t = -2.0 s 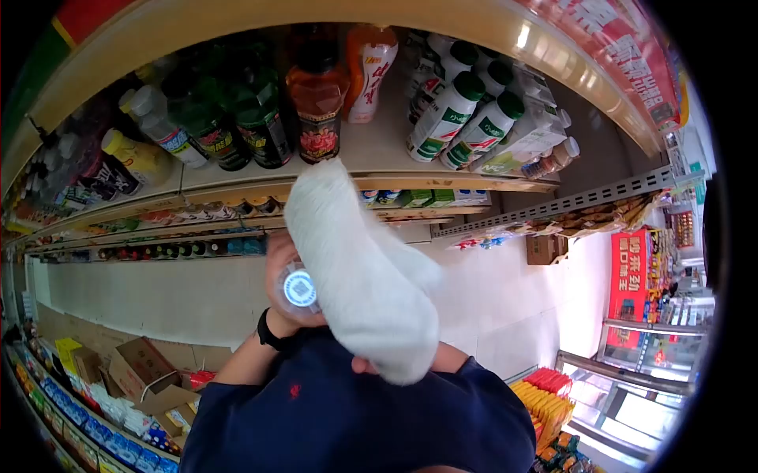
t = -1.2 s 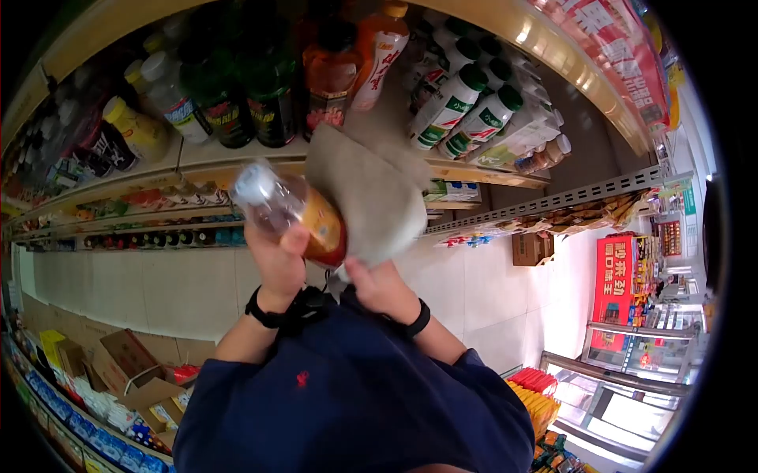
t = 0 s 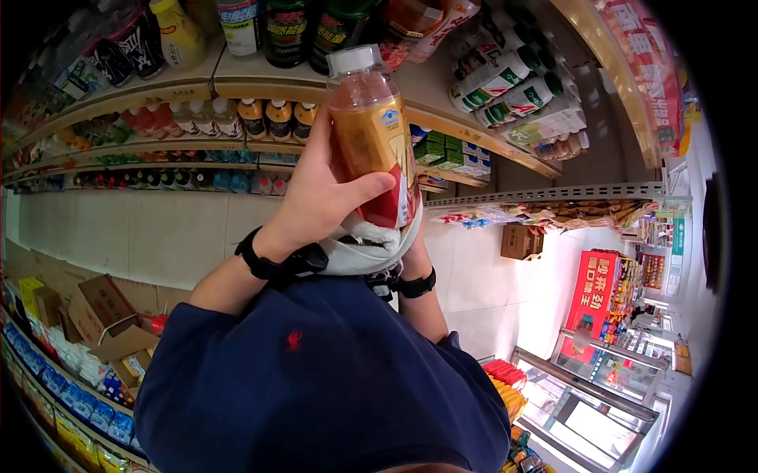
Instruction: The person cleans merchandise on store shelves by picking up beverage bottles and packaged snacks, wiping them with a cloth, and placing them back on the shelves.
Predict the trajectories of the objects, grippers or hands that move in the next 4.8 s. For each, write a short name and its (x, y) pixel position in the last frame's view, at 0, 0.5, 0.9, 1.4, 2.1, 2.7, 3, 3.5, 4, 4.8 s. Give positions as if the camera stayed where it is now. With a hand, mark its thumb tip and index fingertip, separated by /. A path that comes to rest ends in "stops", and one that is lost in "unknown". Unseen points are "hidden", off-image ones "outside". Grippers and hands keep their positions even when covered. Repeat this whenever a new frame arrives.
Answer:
light gray cleaning cloth: (365, 248) (432, 220) (421, 208) (388, 195) (412, 189) (415, 198) (414, 189) (412, 182) (453, 196) (472, 179)
gold and red labeled drink bottle: (373, 142) (321, 160) (318, 159) (288, 133) (283, 141) (282, 143) (324, 144) (347, 145) (462, 78) (455, 55)
left hand: (388, 178)/(357, 96) (262, 130)/(349, 116) (247, 143)/(344, 112) (249, 163)/(284, 93) (202, 159)/(277, 92) (204, 160)/(281, 92) (314, 162)/(321, 108) (373, 183)/(335, 114) (480, 117)/(461, 59) (467, 82)/(453, 35)
right hand: (404, 175)/(376, 161) (360, 245)/(359, 210) (349, 262)/(330, 225) (372, 216)/(355, 200) (398, 222)/(393, 191) (462, 212)/(437, 177) (367, 255)/(357, 220) (380, 214)/(379, 190) (455, 204)/(451, 201) (475, 192)/(468, 186)

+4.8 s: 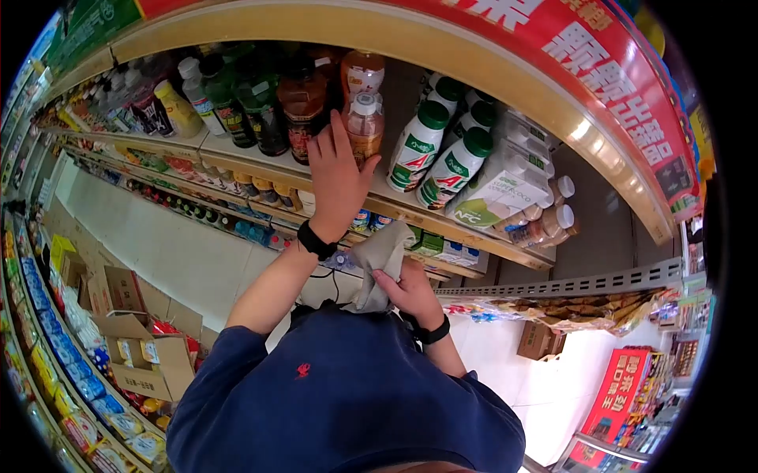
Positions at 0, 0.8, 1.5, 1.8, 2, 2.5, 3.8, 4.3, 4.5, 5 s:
light gray cleaning cloth: (379, 263) (304, 227) (229, 232) (227, 229) (231, 211) (233, 225) (203, 223) stops
gold and red labeled drink bottle: (365, 130) (345, 132) stops
left hand: (375, 158)/(335, 112) (272, 249)/(268, 196) (203, 238)/(210, 212) (207, 227)/(208, 200) (203, 215)/(202, 201) (221, 184)/(218, 163) (232, 121)/(218, 96) (239, 119)/(216, 94) (239, 121)/(216, 96) (235, 134)/(211, 108)
right hand: (376, 276)/(378, 269) (294, 268)/(304, 234) (242, 231)/(248, 221) (248, 223)/(281, 194) (243, 228)/(273, 196) (244, 227)/(257, 212) (205, 232)/(226, 217) (203, 231)/(222, 220) stops

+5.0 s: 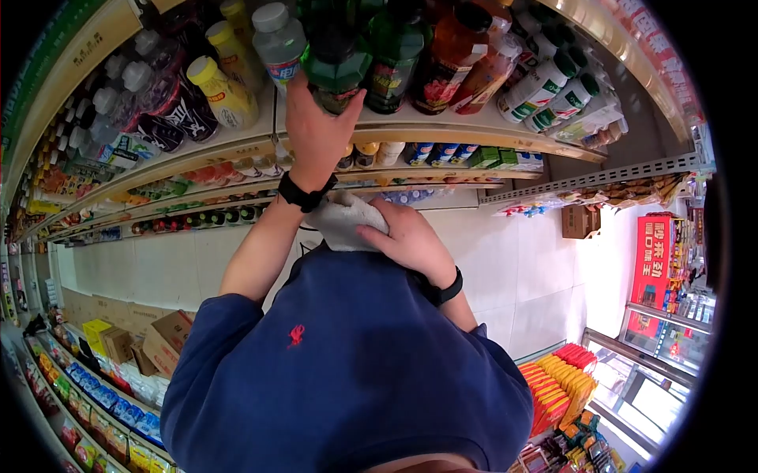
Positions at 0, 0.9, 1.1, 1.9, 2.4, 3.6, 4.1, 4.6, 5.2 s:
light gray cleaning cloth: (347, 222) (379, 203) (371, 184) (346, 184) (366, 140) (354, 163) (393, 224) (401, 205) (413, 202)
green bottle with black label: (336, 69) (287, 172) (305, 171) (288, 158) (310, 164) (316, 166) (338, 139) (369, 124) (358, 73)
left hand: (361, 96)/(315, 69) (278, 183)/(294, 141) (282, 165)/(309, 146) (247, 135)/(293, 121) (295, 166)/(312, 141) (287, 130)/(312, 126) (289, 114)/(318, 110) (360, 158)/(335, 116) (355, 102)/(340, 77)
right hand: (362, 230)/(369, 210) (389, 206)/(398, 192) (378, 211)/(386, 184) (360, 229)/(344, 185) (360, 191)/(365, 132) (370, 193)/(346, 152) (402, 223)/(385, 197) (394, 207)/(391, 157) (418, 203)/(397, 167)

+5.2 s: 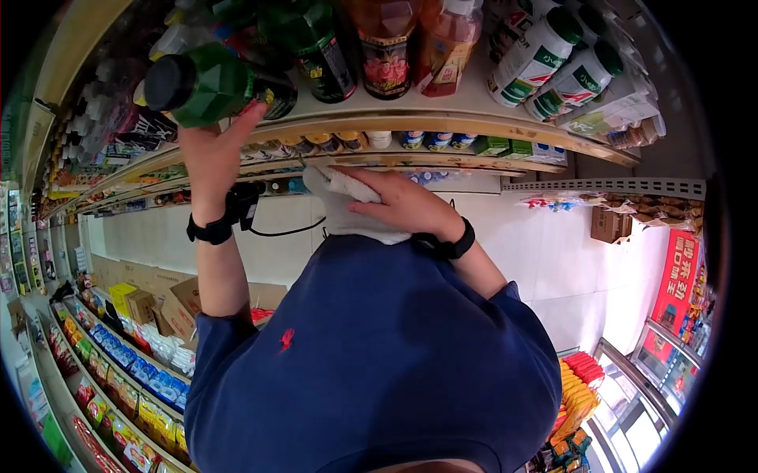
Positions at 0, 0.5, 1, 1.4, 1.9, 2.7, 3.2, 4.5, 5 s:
light gray cleaning cloth: (349, 207) (340, 205) (308, 212) (282, 217) (277, 216) (228, 206) (226, 201) (185, 206) (180, 222)
green bottle with black label: (223, 90) (206, 70) (130, 109) stops
clear electrolyte bottle with blue label: (179, 83) (179, 83) (179, 83) (198, 68) (181, 94) (165, 185) (175, 191) (140, 224) (122, 204)
left hand: (258, 108)/(238, 84) (271, 85)/(236, 60) (241, 103)/(215, 89) (230, 86)/(200, 69) (219, 110)/(197, 87) (168, 202)/(199, 159) (178, 228)/(209, 146) (159, 266)/(161, 180) (124, 252)/(149, 159)
right hand: (353, 209)/(336, 166) (347, 208)/(334, 170) (314, 215)/(309, 177) (291, 222)/(290, 187) (289, 218)/(295, 187) (227, 270)/(229, 189) (208, 259)/(247, 152) (163, 271)/(215, 138) (192, 278)/(175, 207)

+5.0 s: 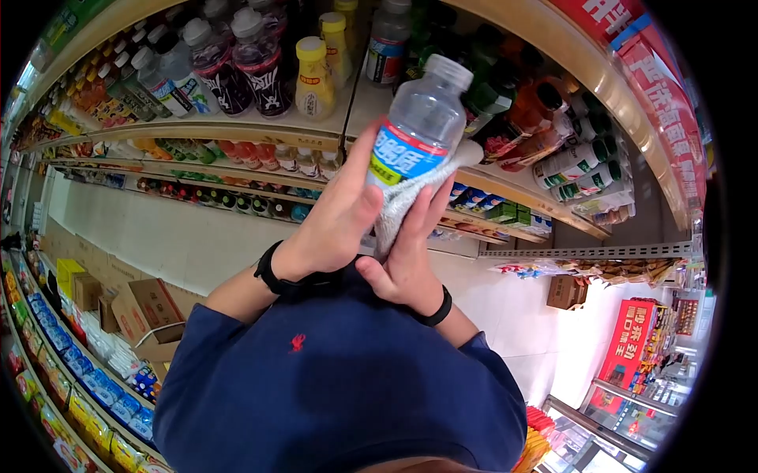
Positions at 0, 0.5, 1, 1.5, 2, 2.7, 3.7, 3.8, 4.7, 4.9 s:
light gray cleaning cloth: (409, 195) (448, 201) (405, 222) (425, 232) (407, 234) (391, 232) (342, 225) (343, 225) (358, 213) (374, 198)
clear electrolyte bottle with blue label: (412, 144) (416, 173) (367, 87) (373, 68) (388, 72) stops
small yellow drink bottle: (314, 80) (314, 80) (314, 80) (314, 80) (314, 80) (324, 84) (234, 132) (236, 131) (263, 152) (279, 156)
left hand: (382, 195)/(378, 119) (409, 208)/(412, 153) (389, 127)/(356, 77) (396, 100)/(358, 60) (393, 115)/(363, 73) (340, 107)/(303, 80) (190, 165)/(221, 112) (191, 164)/(226, 112) (215, 178)/(260, 128) (259, 174)/(281, 129)
right hand: (355, 260)/(435, 180) (410, 240)/(463, 169) (424, 236)/(427, 193) (440, 244)/(440, 207) (424, 245)/(417, 209) (404, 238)/(396, 203) (363, 227)/(347, 196) (363, 227)/(348, 196) (374, 214)/(365, 179) (397, 194)/(390, 165)

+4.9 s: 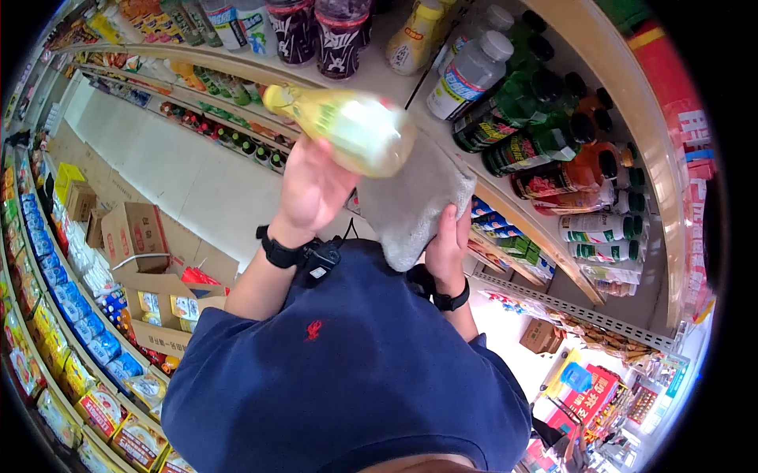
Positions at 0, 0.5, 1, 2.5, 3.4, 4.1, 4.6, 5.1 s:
light gray cleaning cloth: (417, 199) (457, 188) (423, 183) (405, 223) (294, 185) (415, 140) (337, 49) (322, 68)
small yellow drink bottle: (346, 128) (423, 179) (394, 134) (414, 64) (408, 60) stops
left hand: (319, 140)/(351, 98) (408, 213)/(423, 141) (407, 187)/(392, 129) (412, 96)/(396, 51) (285, 154)/(286, 149) (310, 64)/(313, 39) (305, 73)/(312, 41) (283, 100)/(307, 70)
right hand: (442, 204)/(440, 171) (459, 219)/(478, 150) (426, 197)/(440, 154) (434, 226)/(430, 201) (311, 179)/(314, 167) (408, 178)/(429, 152) (305, 92)/(316, 43) (284, 120)/(301, 73)

